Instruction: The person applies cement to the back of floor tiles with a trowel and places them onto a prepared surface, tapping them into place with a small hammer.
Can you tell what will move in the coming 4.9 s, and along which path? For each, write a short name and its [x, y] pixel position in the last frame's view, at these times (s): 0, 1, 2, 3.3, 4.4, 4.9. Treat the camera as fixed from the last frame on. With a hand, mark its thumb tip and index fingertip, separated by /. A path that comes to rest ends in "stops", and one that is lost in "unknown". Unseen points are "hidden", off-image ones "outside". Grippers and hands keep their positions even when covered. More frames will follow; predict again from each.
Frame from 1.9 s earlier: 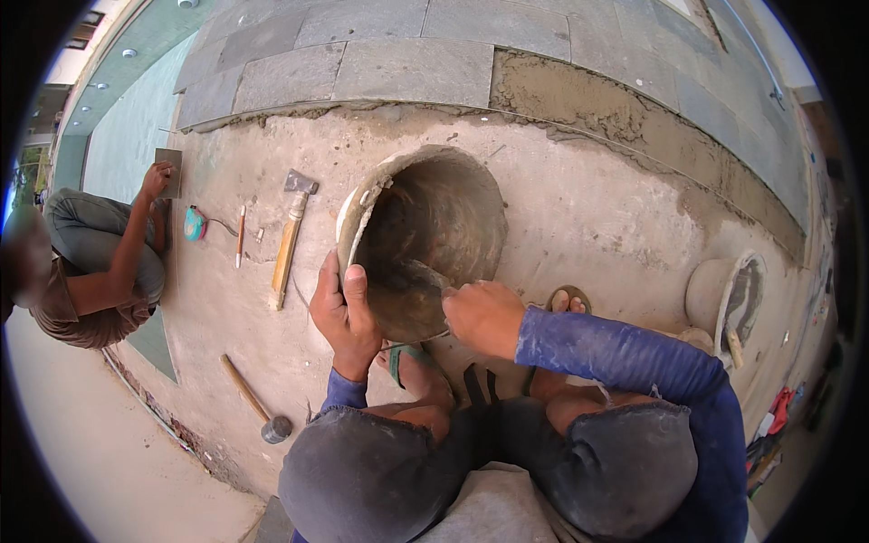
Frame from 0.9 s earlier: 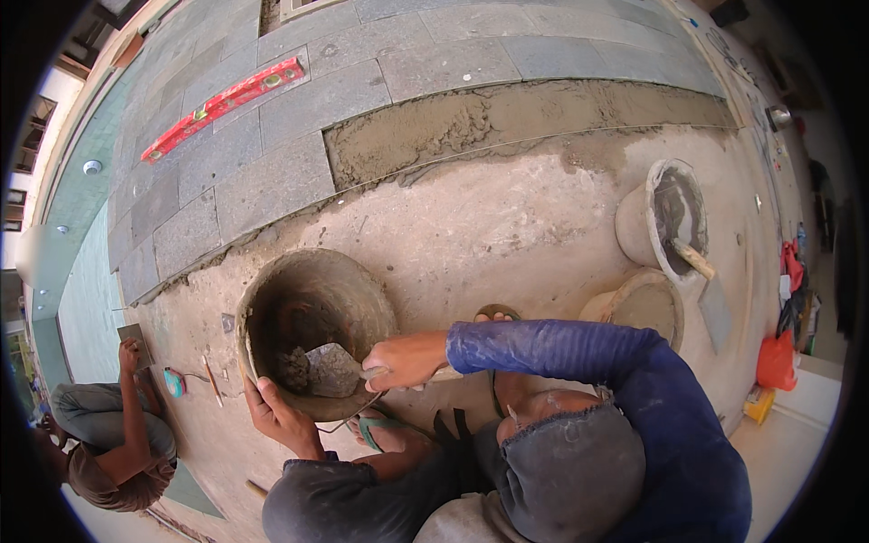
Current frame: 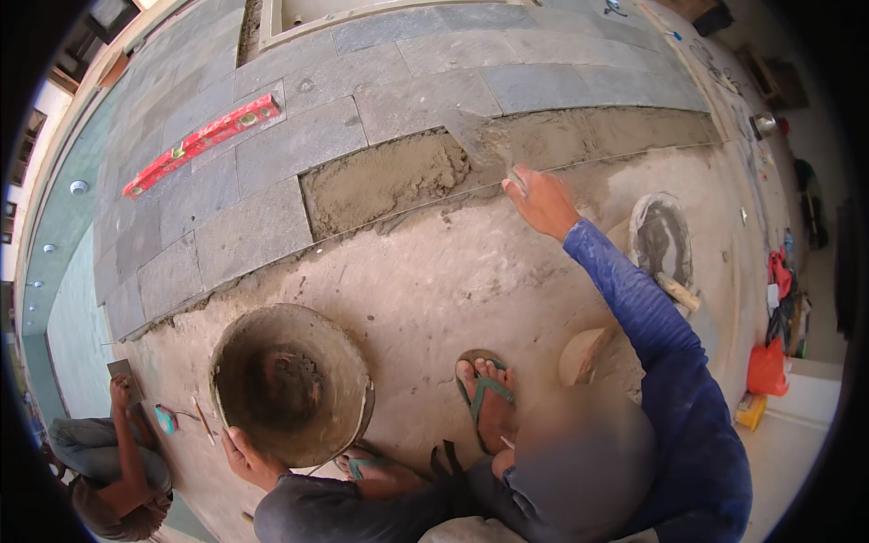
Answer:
mortar-caked bucket, nearly empty: [292, 384] [291, 387] [291, 386] [291, 393] [291, 404] [290, 404]
pointed trowel with yellow wooden handle: [502, 160] [467, 191] [441, 222] [406, 209] [379, 244] [376, 206]
left hand: [231, 427]/[228, 416] [229, 433]/[229, 425] [231, 434]/[232, 426] [238, 446]/[247, 436] [253, 462]/[257, 448] [247, 460]/[259, 451]
right hand: [505, 187]/[516, 183] [464, 196]/[469, 218] [445, 233]/[456, 246] [405, 211]/[415, 225] [381, 244]/[401, 248] [381, 207]/[402, 214]

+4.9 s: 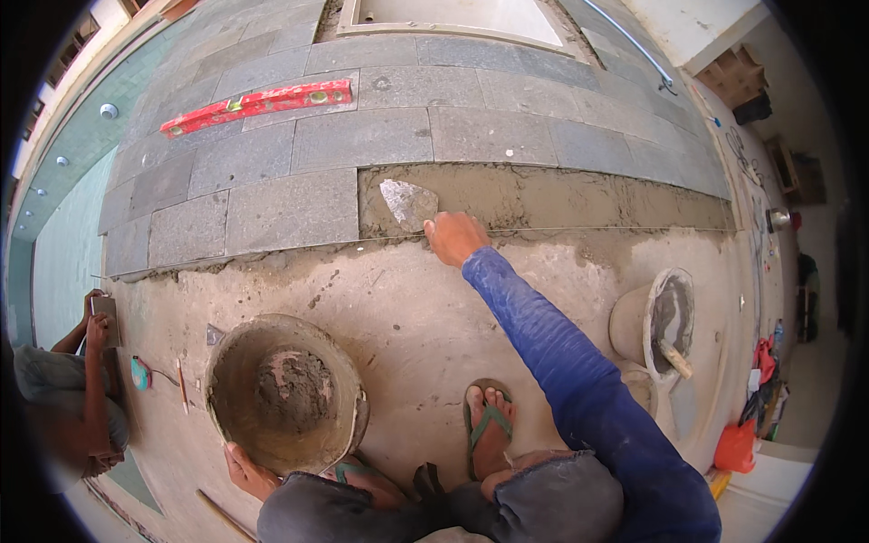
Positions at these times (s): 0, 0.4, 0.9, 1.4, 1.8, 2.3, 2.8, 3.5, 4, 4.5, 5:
pointed trowel with yellow wooden handle: [424, 221] [531, 219] [452, 243] [430, 266] [416, 208] [442, 212] [400, 200] [407, 201] [420, 194] [423, 194] [474, 184]
right hand: [431, 223]/[446, 235] [525, 217]/[525, 235] [459, 252]/[468, 262] [443, 291]/[450, 275] [423, 218]/[434, 227] [436, 212]/[448, 225] [401, 196]/[420, 204] [409, 198]/[432, 209] [425, 194]/[443, 202] [431, 196]/[442, 190] [484, 187]/[493, 186]

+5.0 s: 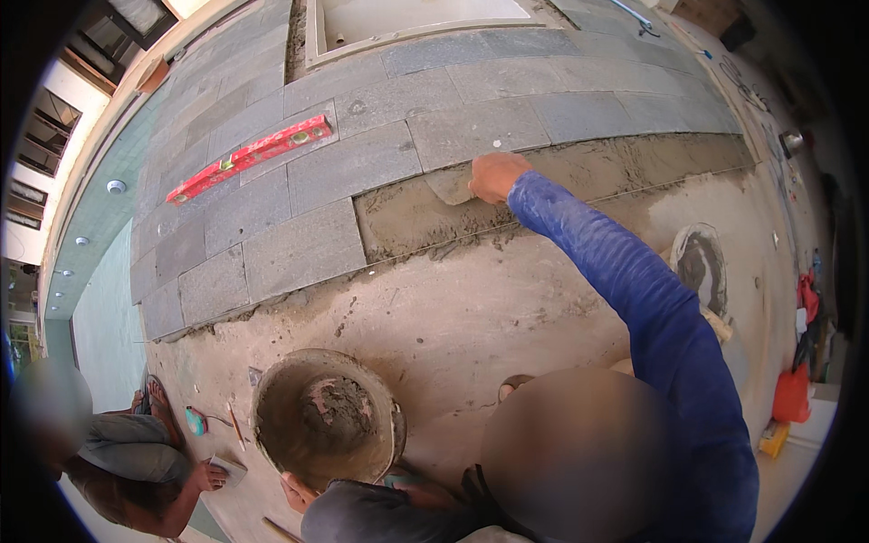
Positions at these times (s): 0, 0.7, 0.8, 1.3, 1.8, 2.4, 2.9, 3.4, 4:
pointed trowel with yellow wooden handle: [467, 185] [538, 221] [549, 219] [432, 347] [345, 425] hidden hidden hidden hidden
left hand: [283, 470]/[290, 464] [270, 461]/[272, 453] [274, 458]/[275, 450] [288, 459]/[281, 442] [282, 462]/[285, 447] [254, 381]/[257, 365] [336, 306]/[336, 265] [776, 309]/[762, 277] [744, 287]/[728, 266]
right hand: [476, 186]/[488, 182] [544, 218]/[556, 230] [553, 223]/[560, 234] [470, 363]/[479, 336] [395, 428]/[377, 410] [475, 401]/[484, 391] [703, 431]/[709, 429] outside outside

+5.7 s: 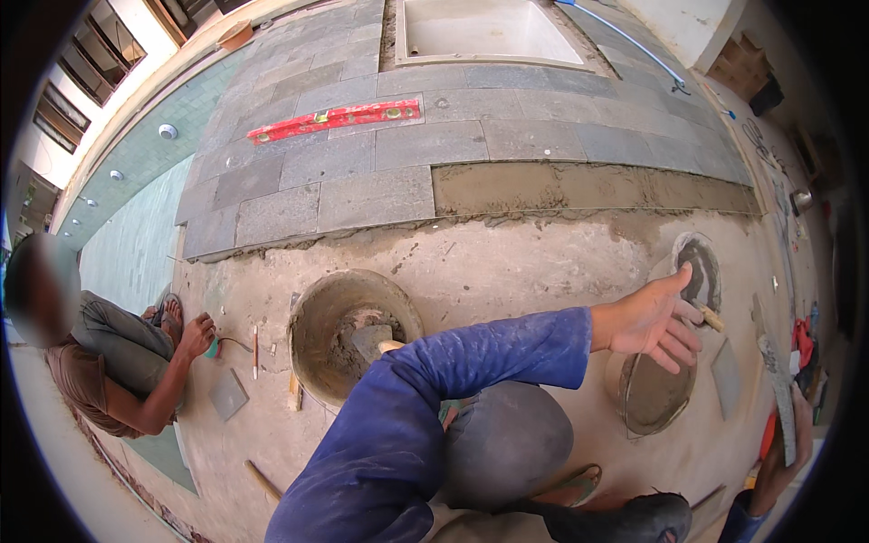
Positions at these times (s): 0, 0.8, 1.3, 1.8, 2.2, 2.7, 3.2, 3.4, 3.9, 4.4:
cement-smeared trowel with pale wooden handle: [707, 315] [707, 315] [707, 315] [707, 315] [680, 272] [680, 288] [665, 307] [664, 310] [670, 302] [681, 271]
rectangular gray stone tile: [778, 387] [523, 226] [559, 242] [560, 235] [475, 253] [470, 245] [472, 250] [471, 254] [491, 261] [544, 258]
left hand: [681, 262]/[697, 317] [490, 240]/[497, 208] [515, 206]/[521, 231] [523, 208]/[542, 216] [467, 234]/[470, 225] [460, 229]/[466, 222] [459, 229]/[462, 222] [447, 231]/[460, 224] [471, 237]/[485, 224] [503, 237]/[529, 226]
right hand: [780, 404]/[791, 374] [568, 287]/[550, 273] [597, 245]/[593, 223] [591, 175]/[577, 185] [674, 259]/[680, 264] [692, 299]/[696, 299] [678, 313]/[680, 315] [672, 313]/[675, 313] [685, 310]/[682, 309] [699, 290]/[707, 270]

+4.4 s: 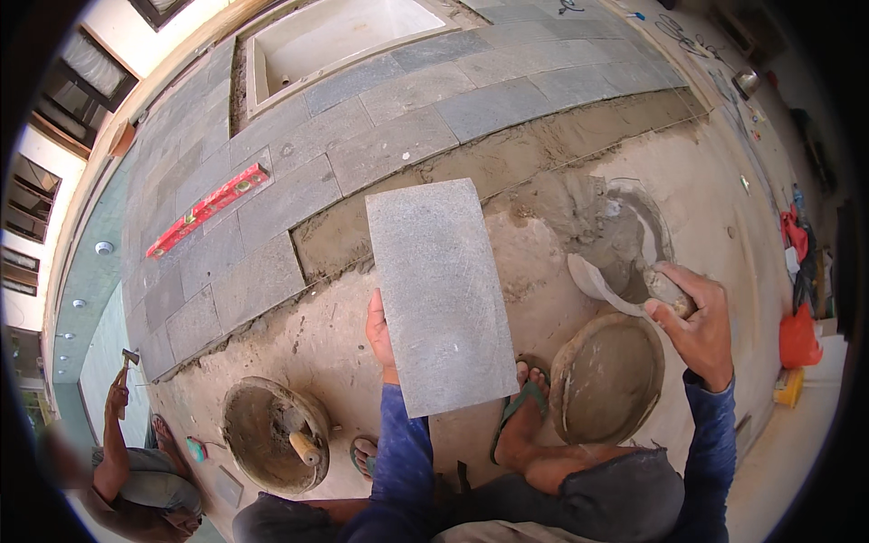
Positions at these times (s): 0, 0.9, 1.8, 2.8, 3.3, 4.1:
cement-smeared trowel with pale wooden handle: [627, 262] [475, 277] [481, 260] [458, 267] [448, 380] [457, 388]
rectangular gray stone tile: [440, 295] [431, 312] [416, 316] [389, 318] [382, 324] [389, 313]
left hand: [376, 296]/[404, 271] [372, 305]/[400, 285] [345, 319]/[382, 288] [321, 320]/[342, 291] [321, 323]/[346, 299] [332, 308]/[354, 288]
right hand: [649, 305]/[659, 268] [513, 291]/[514, 260] [509, 278]/[513, 246] [496, 291]/[498, 257] [469, 383]/[473, 366] [494, 406]/[473, 377]

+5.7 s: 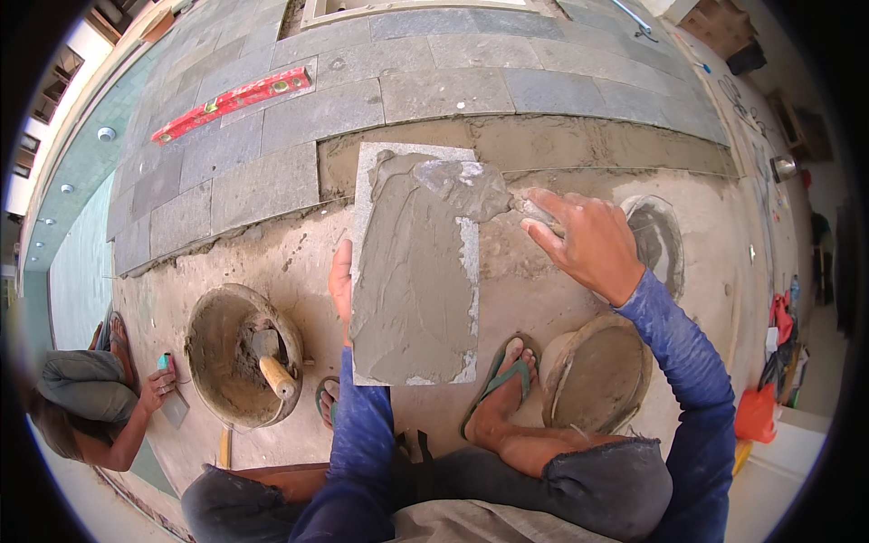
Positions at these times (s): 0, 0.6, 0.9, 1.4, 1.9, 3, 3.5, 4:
cement-smeared trowel with pale wooden handle: [502, 201] [491, 213] [467, 259] [506, 209] [472, 328] [490, 326] [515, 195] [493, 347]
rectangular gray stone tile: [415, 263] [424, 268] [426, 273] [437, 274] [410, 265] [402, 264] [426, 274] [395, 260]
left hand: [343, 247]/[388, 218] [356, 251]/[398, 230] [366, 254]/[405, 237] [373, 252]/[410, 236] [351, 249]/[384, 230] [333, 259]/[358, 234] [357, 260]/[390, 236] [329, 253]/[358, 225]
right hand: [533, 234]/[539, 204] [525, 230]/[531, 212] [502, 266]/[505, 241] [533, 230]/[539, 204] [511, 352]/[509, 318] [520, 340]/[521, 310] [530, 230]/[539, 202] [529, 357]/[531, 329]

